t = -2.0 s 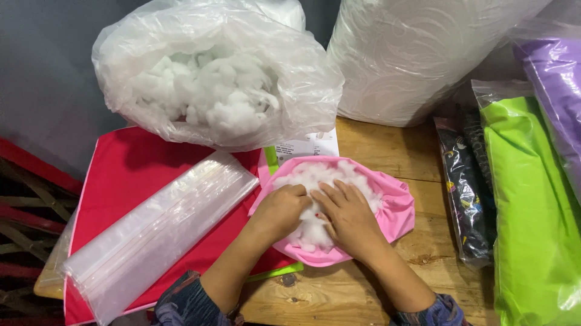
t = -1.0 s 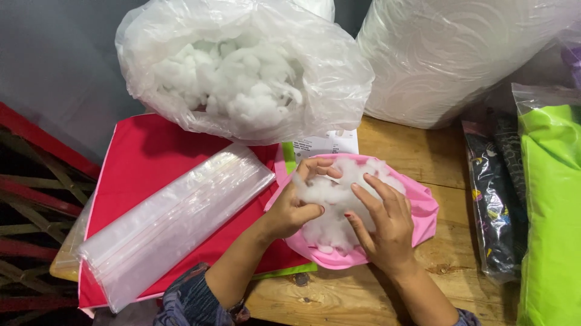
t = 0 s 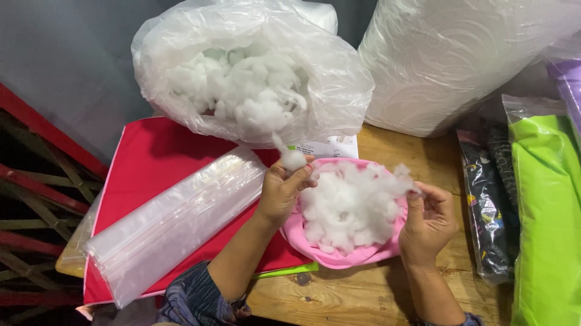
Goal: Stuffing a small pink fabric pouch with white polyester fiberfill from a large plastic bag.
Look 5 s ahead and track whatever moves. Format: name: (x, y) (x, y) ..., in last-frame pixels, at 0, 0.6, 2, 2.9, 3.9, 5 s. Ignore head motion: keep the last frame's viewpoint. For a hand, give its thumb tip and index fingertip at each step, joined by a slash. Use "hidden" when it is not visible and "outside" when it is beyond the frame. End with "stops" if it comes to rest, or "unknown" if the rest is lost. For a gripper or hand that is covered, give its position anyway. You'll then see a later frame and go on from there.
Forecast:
left hand: (311, 167)/(313, 159) (326, 186)/(328, 165) (343, 205)/(350, 194) (320, 202)/(328, 172) (346, 206)/(343, 208) (325, 198)/(322, 195)
right hand: (412, 189)/(419, 186) (342, 216)/(337, 209) (357, 204)/(359, 196) (408, 181)/(401, 193) (362, 218)/(365, 217) (393, 191)/(396, 193)

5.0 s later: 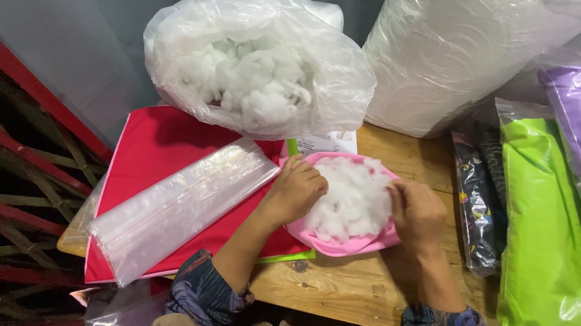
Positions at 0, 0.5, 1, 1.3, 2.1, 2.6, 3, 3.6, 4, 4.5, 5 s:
handful of white fiberfill: (269, 105) (269, 105) (269, 105) (269, 105) (269, 105) (269, 105) (269, 105) (265, 94) (275, 85) (290, 80) (285, 90)
left hand: (325, 191)/(322, 188) (343, 205)/(346, 185) (331, 214)/(331, 181) (348, 207)/(350, 175) (340, 233)/(343, 199) (350, 203)/(353, 175) (345, 201)/(346, 174) (259, 123)/(259, 92) (268, 93)/(264, 74) (271, 80)/(261, 77) (281, 101)/(277, 87)
right hand: (390, 186)/(393, 188) (342, 206)/(342, 202) (368, 189)/(367, 185) (398, 176)/(394, 171) (344, 198)/(345, 180) (364, 193)/(370, 169) (347, 200)/(351, 172) (274, 126)/(268, 86) (278, 98)/(281, 81) (310, 83)/(311, 74) (279, 143)/(264, 132)

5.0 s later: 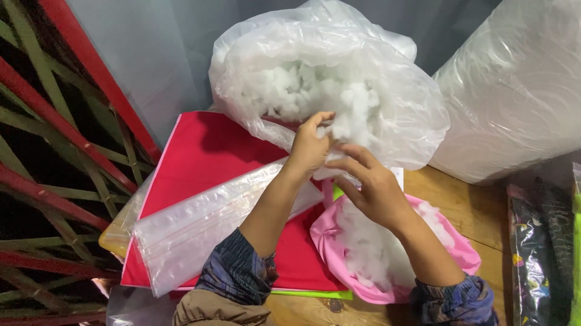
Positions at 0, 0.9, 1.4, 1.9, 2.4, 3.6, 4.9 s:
handful of white fiberfill: (350, 122) (408, 136) (474, 231) (458, 222) (481, 211) (436, 213) (567, 235)
left hand: (340, 131)/(337, 115) (296, 124)/(299, 109) (435, 207)/(432, 157) (431, 213)/(432, 219) (378, 185)/(397, 172) (416, 230)/(435, 159) (404, 201)/(399, 203)
right hand: (338, 177)/(326, 165) (408, 155)/(412, 151) (489, 260)/(472, 221) (461, 247)/(450, 198) (518, 225)/(508, 187) (413, 229)/(411, 202) outside/(573, 222)

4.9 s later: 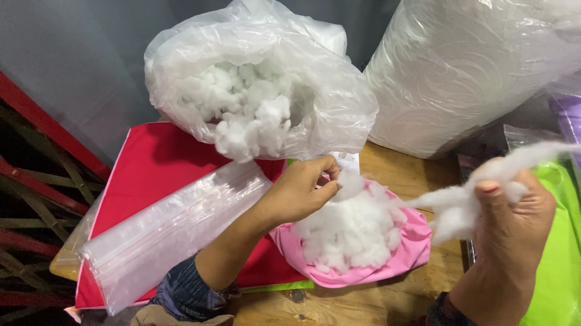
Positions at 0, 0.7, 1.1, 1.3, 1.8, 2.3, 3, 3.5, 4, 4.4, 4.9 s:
handful of white fiberfill: (477, 195) (380, 198) (412, 199) (469, 201) (363, 198) (390, 204) (368, 196) (382, 201) (397, 199) (370, 197) (404, 196)
left hand: (336, 184)/(332, 187) (360, 212)/(353, 190) (333, 193)/(338, 177) (308, 178)/(311, 166) (332, 221)/(338, 213) (332, 236)/(338, 214) (322, 240)/(325, 231) (366, 212)/(360, 162) (339, 184)/(342, 184) (347, 190)/(349, 188) (322, 179)/(329, 175)
right hand: (486, 185)/(485, 182) (371, 205)/(396, 208) (413, 197)/(427, 200) (457, 192)/(482, 193) (361, 209)/(355, 191) (382, 200)/(380, 186) (366, 206)/(360, 190) (380, 214)/(376, 193) (383, 210)/(381, 204) (358, 210)/(358, 188) (398, 201)/(393, 208)

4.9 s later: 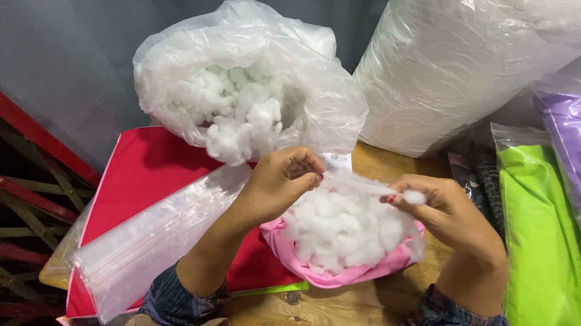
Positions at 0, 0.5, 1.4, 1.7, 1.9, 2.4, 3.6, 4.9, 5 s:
handful of white fiberfill: (395, 196) (383, 198) (381, 186) (380, 188) (399, 189) (361, 196) (400, 187) (357, 201) (362, 198)
left hand: (314, 180)/(321, 176) (335, 219)/(342, 204) (356, 213)/(353, 202) (346, 224)/(342, 207) (354, 201)/(350, 191) (347, 185)/(351, 177) (361, 215)/(355, 194) (329, 228)/(328, 218) (328, 232)/(329, 219)
right hand: (390, 201)/(385, 208) (372, 201)/(366, 205) (366, 186)/(371, 189) (371, 191)/(368, 191) (382, 188)/(386, 199) (350, 216)/(357, 214) (382, 192)/(371, 182) (355, 211)/(348, 201) (356, 206)/(352, 198)

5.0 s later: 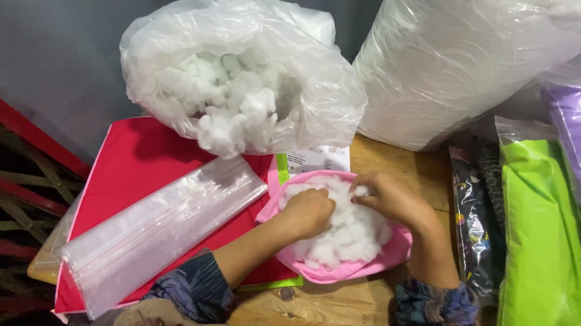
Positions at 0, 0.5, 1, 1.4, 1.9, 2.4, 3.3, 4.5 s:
handful of white fiberfill: (361, 192) (389, 196) (372, 199) (384, 185) (365, 192) (392, 176) hidden hidden
left hand: (326, 226)/(327, 212) (371, 221)/(373, 181) (361, 188)/(368, 177) (352, 187)/(356, 185) (360, 207)/(354, 191) (342, 195)/(346, 183) (334, 246)/(347, 211) (327, 231)/(339, 200)
right hand: (355, 201)/(350, 191) (382, 203)/(376, 198) (362, 210)/(358, 193) (388, 196)/(385, 179) (369, 202)/(361, 185) (387, 182)/(403, 171) (363, 215)/(350, 199) (340, 237)/(333, 207)

